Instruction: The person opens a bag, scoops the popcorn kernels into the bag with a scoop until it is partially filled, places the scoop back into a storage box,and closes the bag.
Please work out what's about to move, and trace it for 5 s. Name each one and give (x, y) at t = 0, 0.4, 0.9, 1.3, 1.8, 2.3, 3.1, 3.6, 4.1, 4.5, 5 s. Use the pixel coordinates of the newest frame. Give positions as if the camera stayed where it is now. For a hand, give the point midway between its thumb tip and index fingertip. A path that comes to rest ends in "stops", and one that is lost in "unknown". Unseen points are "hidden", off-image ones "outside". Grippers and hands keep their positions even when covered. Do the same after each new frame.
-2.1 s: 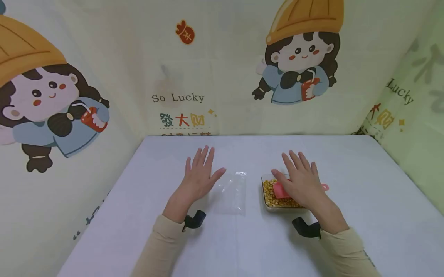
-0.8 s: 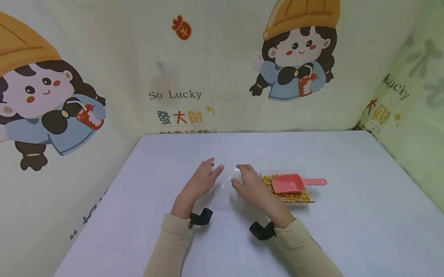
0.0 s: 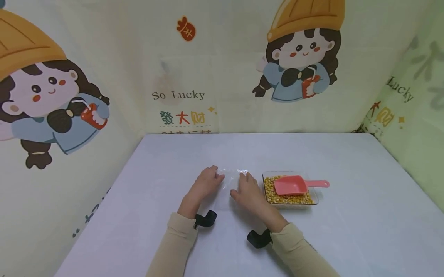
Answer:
clear plastic zip bag: (228, 189) (227, 190) (228, 190) (229, 188) (230, 189) (230, 183) (236, 179) (238, 182) (238, 186) (236, 185) (238, 181)
left hand: (219, 174) (220, 177) (218, 171) (221, 174) (222, 173) (222, 166) (231, 158) (238, 165) (233, 167) (231, 168) (237, 167)
right hand: (237, 183) (237, 183) (236, 182) (240, 179) (246, 175) (244, 169) (249, 164) (249, 167) (251, 165) (252, 165) (247, 165)

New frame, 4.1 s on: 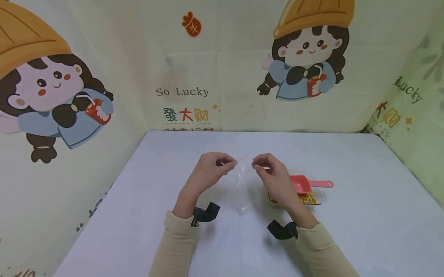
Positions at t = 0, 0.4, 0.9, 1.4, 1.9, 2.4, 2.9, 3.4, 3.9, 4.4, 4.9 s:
clear plastic zip bag: (242, 185) (241, 184) (242, 179) (244, 180) (245, 181) (247, 181) (248, 180) (250, 179) stops
left hand: (236, 166) (235, 166) (241, 166) (245, 172) (249, 175) (251, 178) (250, 175) stops

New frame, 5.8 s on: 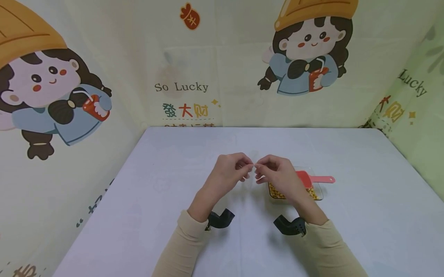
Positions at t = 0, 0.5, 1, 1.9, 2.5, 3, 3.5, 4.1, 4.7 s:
left hand: (253, 169) (249, 166) (242, 161) (245, 163) (256, 164) (264, 168) stops
right hand: (255, 166) (259, 165) (265, 164) (269, 161) (268, 163) stops

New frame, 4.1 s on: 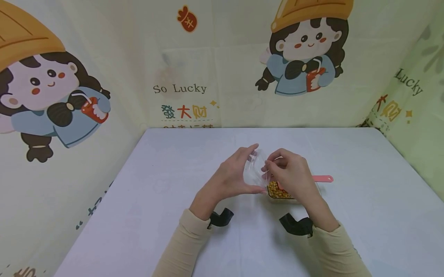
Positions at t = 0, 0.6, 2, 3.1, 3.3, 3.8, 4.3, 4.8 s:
pink plastic scoop: (314, 178) (314, 178) (314, 178) (314, 178) (314, 178) (300, 180) (299, 180) (296, 178)
right hand: (268, 165) (266, 165) (289, 159) (335, 157) (330, 160) (328, 172) (324, 177) (325, 164)

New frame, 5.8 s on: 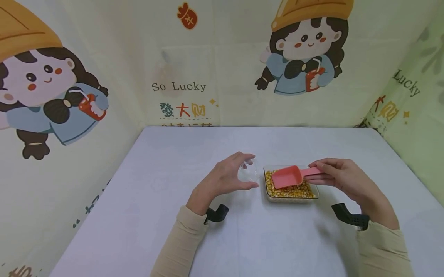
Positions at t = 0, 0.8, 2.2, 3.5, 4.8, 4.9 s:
pink plastic scoop: (293, 176) (303, 172) (310, 176) (303, 177) stops
right hand: (316, 165) (327, 163) (332, 167) (319, 168) stops

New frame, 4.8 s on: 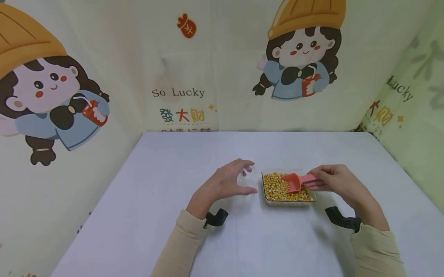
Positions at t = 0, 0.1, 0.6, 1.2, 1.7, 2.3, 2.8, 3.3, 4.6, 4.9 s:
clear plastic zip bag: (248, 178) (248, 178) (254, 175) (250, 174) (251, 175) (251, 175) (251, 175) (252, 177) (258, 181) (258, 182)
pink plastic scoop: (297, 182) (297, 182) (298, 183) (299, 182) (297, 183) (300, 182) (302, 181) (300, 179) (284, 175) (280, 176)
scoopful of yellow popcorn kernels: hidden hidden hidden hidden hidden hidden (288, 184) (285, 182) (270, 179) (267, 179)
left hand: (255, 179) (256, 179) (263, 176) (257, 176) (259, 177) (258, 177) (259, 177) (259, 178) (267, 182) (268, 183)
right hand: (312, 174) (313, 174) (316, 174) (318, 173) (314, 174) (318, 174) (320, 174) (322, 173) (304, 168) (302, 167)

